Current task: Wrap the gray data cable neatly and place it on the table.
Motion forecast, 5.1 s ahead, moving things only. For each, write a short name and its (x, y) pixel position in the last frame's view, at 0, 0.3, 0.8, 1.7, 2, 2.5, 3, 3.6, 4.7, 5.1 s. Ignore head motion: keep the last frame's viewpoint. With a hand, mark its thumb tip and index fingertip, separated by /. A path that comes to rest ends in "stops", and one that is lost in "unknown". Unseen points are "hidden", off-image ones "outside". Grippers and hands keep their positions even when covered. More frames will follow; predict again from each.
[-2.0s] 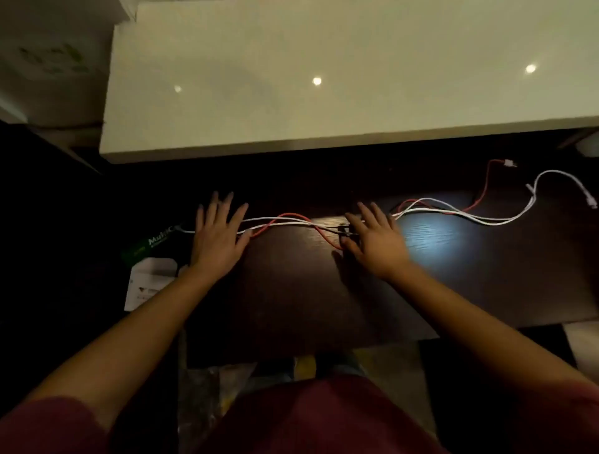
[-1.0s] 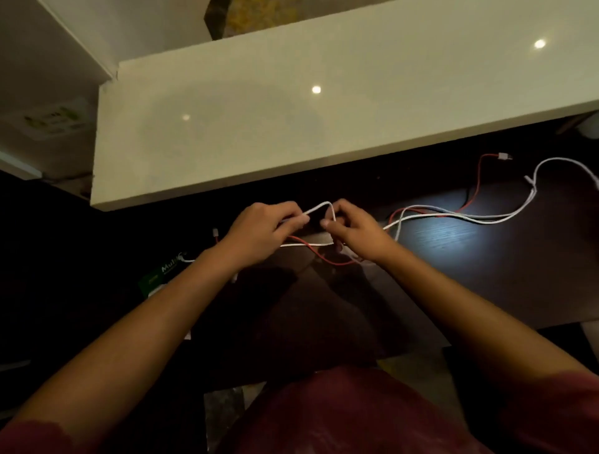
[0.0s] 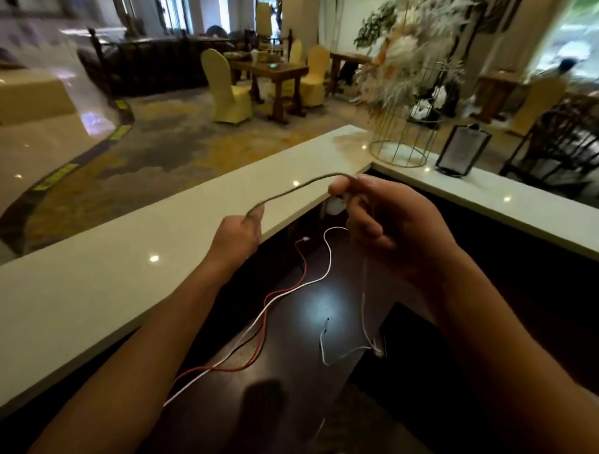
gray data cable: (328, 175) (337, 169) (299, 294) (322, 282) (326, 285) (279, 274) (288, 292) (297, 296) (273, 281) (276, 289)
left hand: (263, 201)/(256, 241) (329, 231)/(343, 270) (300, 267)/(315, 261) (347, 347)/(348, 370) (354, 309)/(369, 327) (308, 276)/(302, 233) (315, 316)/(318, 276) (315, 319)/(318, 316) (303, 280)/(310, 258) (298, 291)/(306, 294)
right hand: (359, 180)/(332, 192) (356, 189)/(339, 206) (316, 294)/(314, 308) (331, 251)/(320, 244) (314, 280)/(318, 290) (318, 330)/(318, 346) (326, 312)/(312, 314) (321, 306)/(308, 306) (295, 316)/(307, 343) (310, 331)/(310, 350)

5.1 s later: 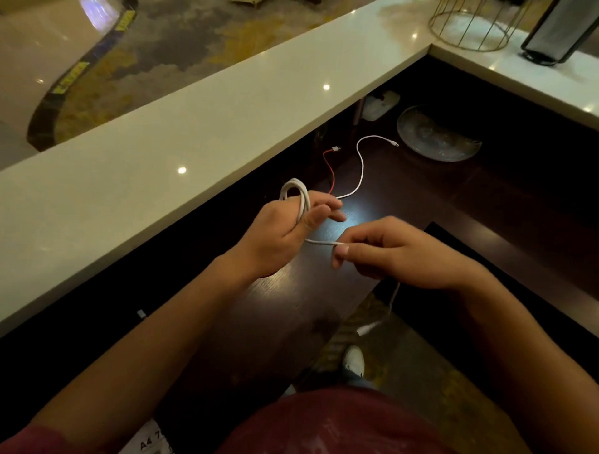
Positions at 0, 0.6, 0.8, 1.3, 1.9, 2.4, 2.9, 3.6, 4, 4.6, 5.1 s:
gray data cable: (299, 198) (337, 239) (344, 243) (325, 214) (299, 181) (321, 213) (343, 222) (327, 209) (325, 226) (319, 215) (317, 224)
left hand: (327, 201)/(335, 206) (359, 265)/(350, 268) (372, 272)/(370, 277) (370, 247)/(361, 252) (322, 198)/(341, 191) (355, 238)/(343, 251) (355, 220)/(339, 269) (337, 182)/(326, 216) (328, 197)/(338, 211) (324, 183)/(330, 190) (316, 192)/(327, 186)
right hand: (338, 248)/(336, 267) (342, 232)/(344, 236) (362, 196)/(369, 198) (330, 209)/(332, 230) (322, 246)/(316, 257) (355, 214)/(355, 206) (341, 195)/(338, 216) (346, 173)/(338, 191) (348, 195)/(335, 207) (343, 207)/(326, 214) (344, 218)/(329, 220)

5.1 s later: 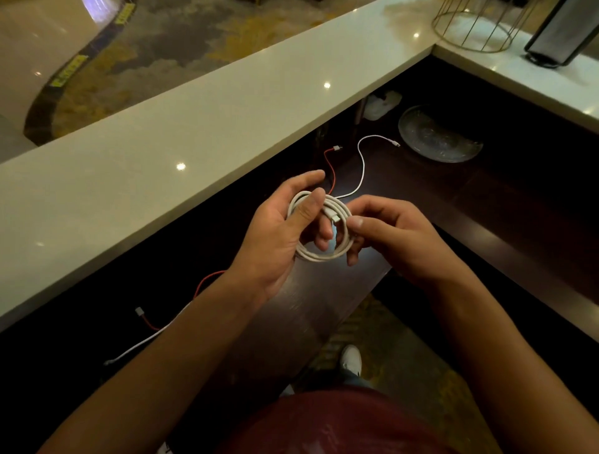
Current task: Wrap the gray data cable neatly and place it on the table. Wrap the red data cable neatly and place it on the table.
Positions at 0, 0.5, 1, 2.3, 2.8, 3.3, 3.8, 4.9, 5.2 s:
gray data cable: (320, 226) (324, 230) (324, 239) (318, 271) (293, 346) (235, 397) stops
red data cable: (208, 276) (208, 276) (208, 276) (208, 276) (208, 276) (208, 276) (208, 276) (208, 276) (278, 237)
left hand: (320, 193)/(331, 187) (327, 212)/(341, 202) (334, 221)/(334, 215) (299, 275)/(297, 246) (273, 358)/(265, 339) (222, 414)/(210, 398) (217, 408)/(205, 393) (195, 324)/(174, 312) (200, 306)/(194, 305)
right hand: (347, 220)/(332, 221) (342, 218)/(341, 219) (331, 230)/(336, 227) (332, 261)/(322, 240) (299, 328)/(288, 320) (238, 383)/(230, 373) (232, 383)/(225, 371) (263, 284)/(255, 265) (283, 268)/(283, 267)

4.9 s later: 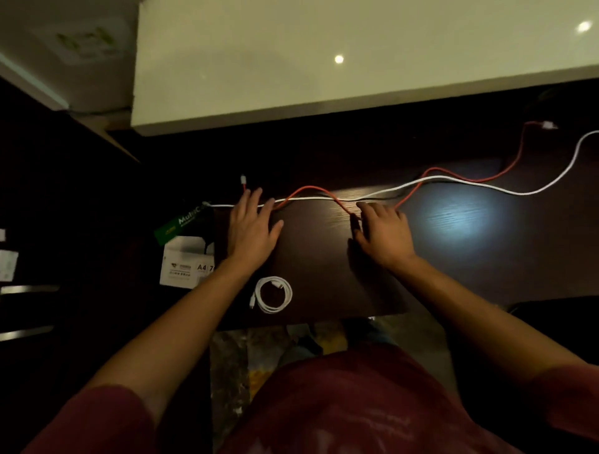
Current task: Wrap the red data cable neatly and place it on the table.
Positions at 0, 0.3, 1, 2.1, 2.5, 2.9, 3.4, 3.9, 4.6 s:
red data cable: (346, 210) (374, 229) (485, 118) outside outside outside outside outside outside
left hand: (280, 222)/(269, 200) (291, 209)/(287, 204) (326, 150)/(324, 176) (596, 162)/(525, 164) outside/(565, 167) (575, 130)/(517, 146) outside/(575, 211) unknown
right hand: (356, 228)/(360, 206) (383, 226)/(383, 225) (592, 79)/(561, 99) outside outside outside outside outside outside

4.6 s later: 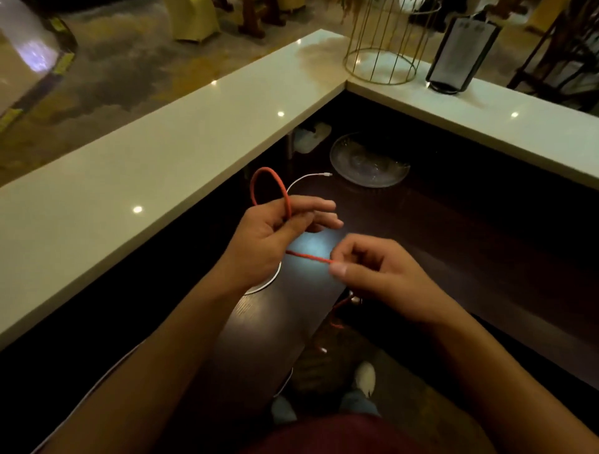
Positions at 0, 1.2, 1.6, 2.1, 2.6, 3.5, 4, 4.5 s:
red data cable: (288, 220) (366, 177) (309, 204) (301, 208) (327, 216) (321, 219) (369, 238) (354, 245)
left hand: (310, 211)/(329, 202) (371, 225)/(344, 273) (297, 161)/(338, 160) (320, 201)/(338, 192) (343, 219)/(354, 244) (343, 228)/(352, 229) (396, 275)/(405, 285) (405, 282)/(441, 299)
right hand: (330, 270)/(338, 274) (418, 146)/(409, 153) (350, 232)/(354, 252) (330, 265)/(337, 271) (344, 255)/(340, 257) (353, 238)/(332, 224) (363, 168)/(360, 182) (334, 191)/(354, 222)

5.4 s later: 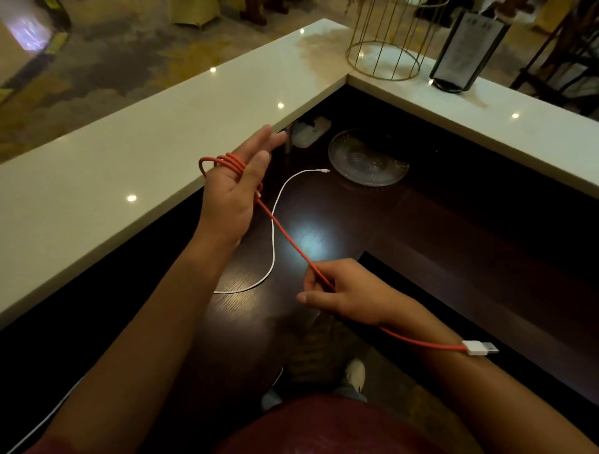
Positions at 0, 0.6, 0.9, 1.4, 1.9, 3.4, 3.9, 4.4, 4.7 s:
red data cable: (243, 178) (294, 209) (294, 225) (293, 238) (351, 235) (334, 263) (331, 249) (319, 234) (321, 233)
left hand: (266, 158)/(271, 137) (310, 205)/(329, 230) (331, 249)/(321, 250) (319, 253)/(316, 256) (397, 254)/(386, 294) (343, 227)/(356, 292) (328, 209)/(360, 291) (315, 194)/(341, 265) (315, 196)/(340, 259)
right hand: (298, 297)/(313, 297) (333, 249)/(317, 215) (355, 246)/(328, 210) (347, 275)/(313, 231) (383, 150)/(354, 155) (340, 258)/(348, 229) (336, 243)/(338, 232) (341, 224)/(325, 209) (344, 220)/(327, 199)

